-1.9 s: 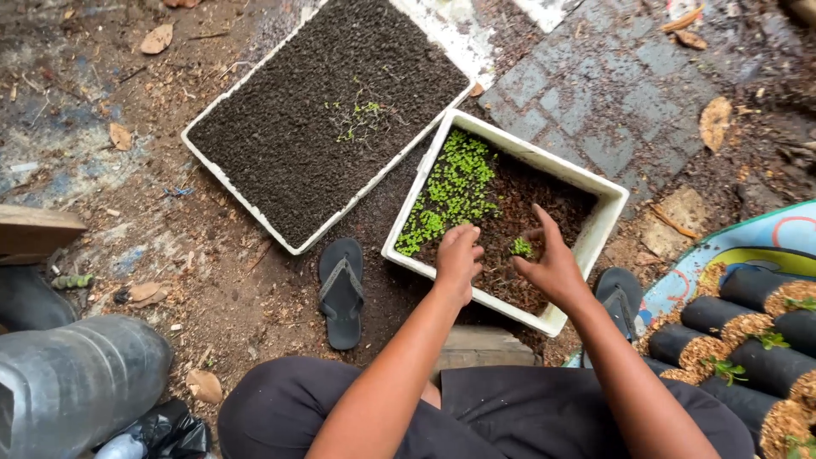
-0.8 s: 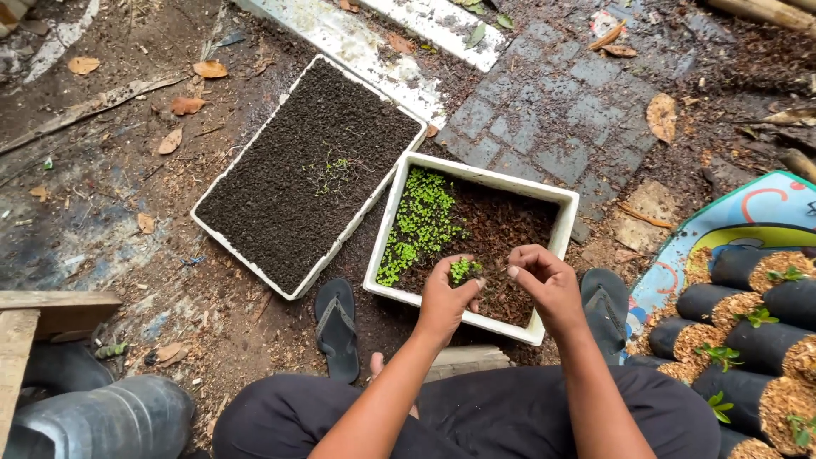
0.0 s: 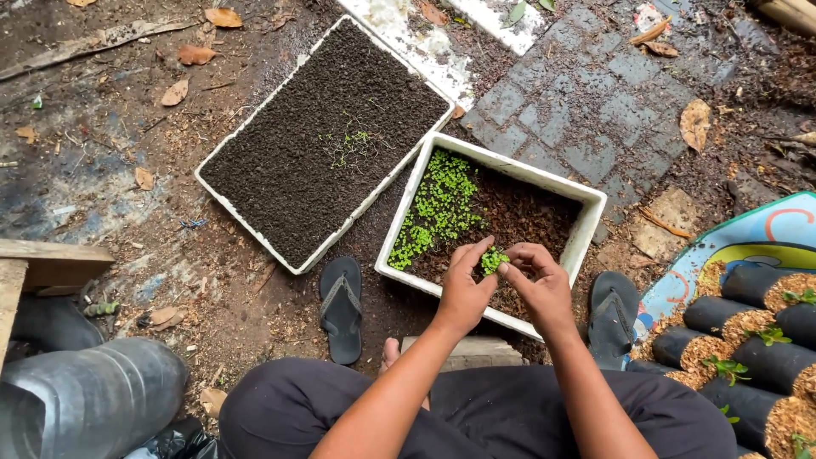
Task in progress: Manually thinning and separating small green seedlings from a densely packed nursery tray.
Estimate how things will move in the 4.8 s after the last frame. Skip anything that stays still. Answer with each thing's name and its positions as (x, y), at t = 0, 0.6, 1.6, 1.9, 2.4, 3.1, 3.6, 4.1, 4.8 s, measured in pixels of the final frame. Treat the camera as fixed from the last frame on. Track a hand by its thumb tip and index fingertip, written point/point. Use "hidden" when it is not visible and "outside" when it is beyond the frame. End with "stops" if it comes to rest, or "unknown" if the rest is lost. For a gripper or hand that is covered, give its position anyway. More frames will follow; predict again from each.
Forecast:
clump of green seedlings with soil: (491, 261) (481, 263) (459, 259) (467, 260) (468, 263) (467, 261) (470, 264) (478, 261) (485, 264)
small separated green seedlings: hidden hidden (506, 266) (502, 262) (513, 257) (560, 243) hidden hidden hidden
left hand: (494, 278)/(493, 240) (492, 271)/(487, 251) (487, 259)/(476, 247) (495, 274)/(481, 251) (494, 277)/(486, 255) (492, 274)/(484, 254) (490, 282)/(482, 258) (494, 277)/(487, 257) (495, 281)/(493, 252)
right hand: (497, 265)/(503, 255) (504, 259)/(507, 256) (506, 274)/(505, 268) (500, 268)/(502, 267) (512, 263)/(512, 260) (564, 244)/(565, 242) (583, 252)/(582, 245) (531, 260)/(529, 231) (503, 273)/(507, 258)

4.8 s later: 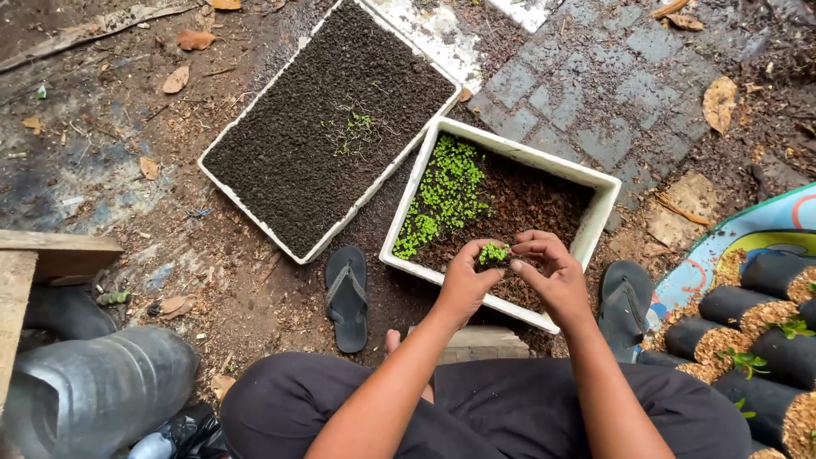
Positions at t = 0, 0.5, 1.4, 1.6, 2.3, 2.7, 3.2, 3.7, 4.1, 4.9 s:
clump of green seedlings with soil: (492, 255) (492, 255) (485, 250) (493, 256) (481, 254) (482, 251) (483, 252) (494, 259) (496, 257) (475, 244)
left hand: (502, 272)/(501, 243) (506, 273)/(504, 245) (507, 269)/(498, 243) (513, 276)/(506, 247) (504, 263)/(499, 249) (503, 264)/(496, 247) (506, 269)/(496, 247) (509, 279)/(506, 251) (511, 273)/(507, 254) (490, 253)/(489, 243)
right hand: (510, 265)/(515, 249) (505, 266)/(510, 257) (537, 253)/(537, 245) (539, 255)/(533, 242) (518, 257)/(520, 253) (536, 260)/(533, 254) (562, 245)/(557, 234) (512, 263)/(512, 249) (512, 260)/(515, 254) (510, 265)/(514, 260)

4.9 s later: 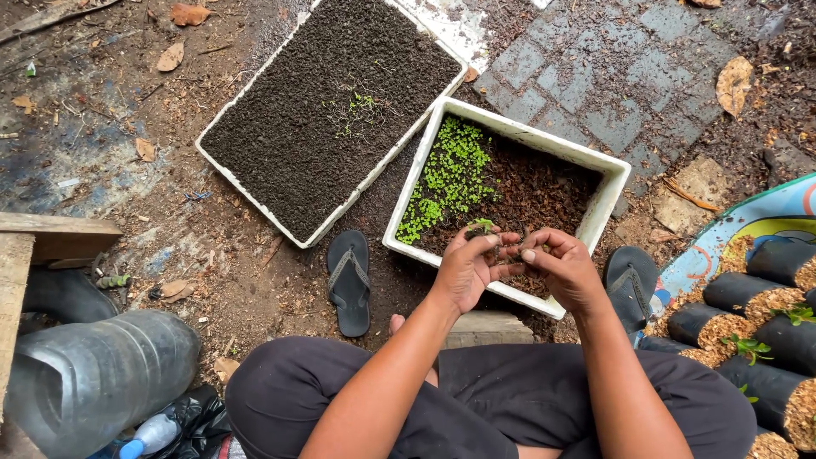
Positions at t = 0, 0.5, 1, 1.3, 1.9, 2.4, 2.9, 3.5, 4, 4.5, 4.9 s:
clump of green seedlings with soil: (482, 229) (486, 235) (487, 236) (487, 236) (499, 244) (503, 245) (499, 242) (485, 239) (483, 236) (503, 245) (499, 235)
small separated green seedlings: (525, 247) (526, 244) (519, 248) (554, 234) hidden hidden hidden (527, 238) (541, 233) (502, 148) hidden
left hand: (498, 238)/(496, 228) (507, 256)/(501, 234) (507, 259)/(506, 234) (501, 259)/(506, 232) (502, 267)/(513, 227) (516, 262)/(510, 235) (506, 251)/(505, 232) (484, 238)/(491, 228) (505, 250)/(498, 229) (518, 263)/(511, 243) (513, 255)/(509, 232)
right hand: (519, 251)/(522, 246) (525, 247)/(527, 243) (521, 250)/(523, 244) (557, 234)/(557, 229) (511, 254)/(512, 238) (516, 245)/(520, 239) (515, 246)/(520, 242) (531, 242)/(531, 237) (539, 237)/(544, 234) (500, 159)/(504, 160) (395, 41)/(388, 14)

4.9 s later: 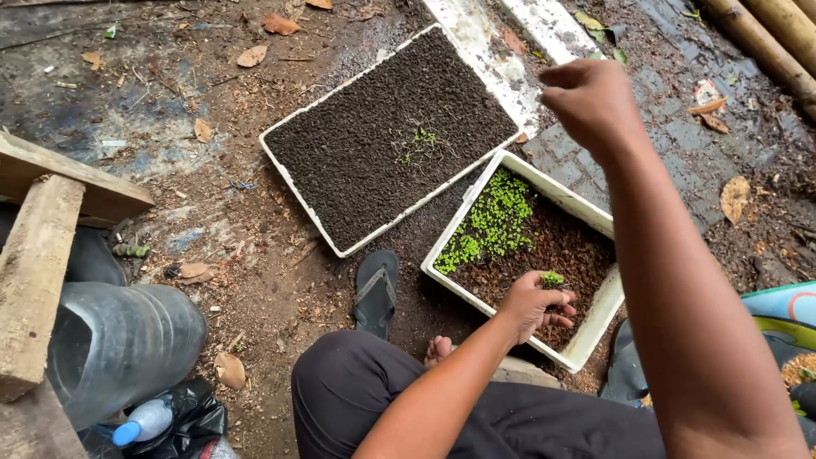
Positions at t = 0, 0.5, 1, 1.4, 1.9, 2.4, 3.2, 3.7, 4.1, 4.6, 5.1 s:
clump of green seedlings with soil: (551, 279) (556, 277) (563, 291) (565, 293) (561, 283) (550, 276) (548, 274) (547, 274) (544, 273) (545, 273) (548, 279)
small separated green seedlings: hidden hidden hidden hidden (585, 290) (569, 290) (574, 291) (570, 291) (582, 288) (607, 284) (587, 290)
right hand: (543, 98)/(537, 76) (597, 301)/(599, 279) (582, 305)/(588, 282) (578, 303)/(584, 297) (582, 293)/(584, 291) (569, 296)/(572, 294) (573, 296)/(574, 293) (568, 297)/(571, 295) (579, 294)/(579, 292) (603, 290)/(602, 278) (570, 290)/(571, 281)

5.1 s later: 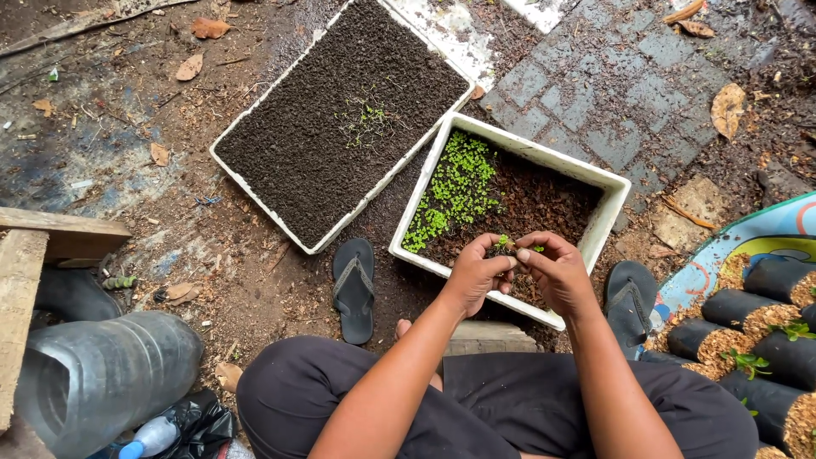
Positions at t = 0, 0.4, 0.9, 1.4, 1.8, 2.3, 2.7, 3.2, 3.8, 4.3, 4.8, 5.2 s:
clump of green seedlings with soil: (500, 244) (494, 242) (485, 238) (483, 237) (488, 238) (486, 239) (494, 244) (500, 250) (500, 240) (490, 241) (500, 243) (505, 248)
small separated green seedlings: (538, 249) (550, 244) (536, 251) (556, 235) (541, 249) (547, 245) (539, 252) (536, 251) (545, 245) (549, 244) (548, 237) (546, 248)
left hand: (515, 263)/(512, 248) (509, 255)/(509, 245) (509, 251)/(499, 239) (507, 254)/(499, 239) (513, 256)/(503, 239) (509, 256)/(500, 240) (510, 258)/(506, 243) (511, 257)/(508, 243) (503, 250)/(504, 236) (499, 251)/(494, 238) (508, 254)/(504, 237) (516, 258)/(514, 244)
right hand: (520, 252)/(522, 242) (533, 248)/(534, 243) (516, 251)/(520, 247) (563, 235)/(563, 229) (522, 261)/(521, 251) (528, 252)/(528, 247) (540, 246)/(540, 243) (509, 256)/(512, 251) (519, 248)/(522, 244) (528, 250)/(530, 243) (541, 242)/(539, 235) (517, 252)/(520, 247)

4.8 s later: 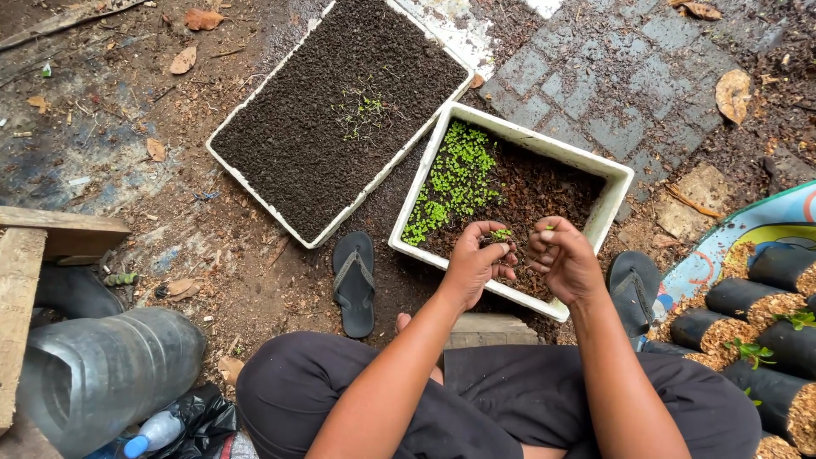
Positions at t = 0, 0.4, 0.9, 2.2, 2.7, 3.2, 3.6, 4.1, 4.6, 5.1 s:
small separated green seedlings: (548, 229) (546, 241) (541, 241) (559, 230) (542, 245) (539, 249) (543, 246) (556, 230) (586, 250) (345, 108)
left hand: (508, 246)/(503, 229) (516, 250)/(513, 236) (510, 243)/(508, 233) (501, 237)/(495, 227) (466, 217)/(495, 222) (487, 231)/(483, 224) (505, 240)/(498, 226) (508, 245)/(499, 227) (506, 253)/(500, 241) (506, 242)/(503, 228)
right hand: (541, 234)/(539, 227) (517, 244)/(520, 239) (515, 243)/(519, 239) (558, 228)/(557, 222) (510, 248)/(514, 229) (506, 245)/(507, 237) (511, 237)/(515, 233) (552, 220)/(553, 214) (585, 233)/(594, 236) (393, 96)/(426, 60)

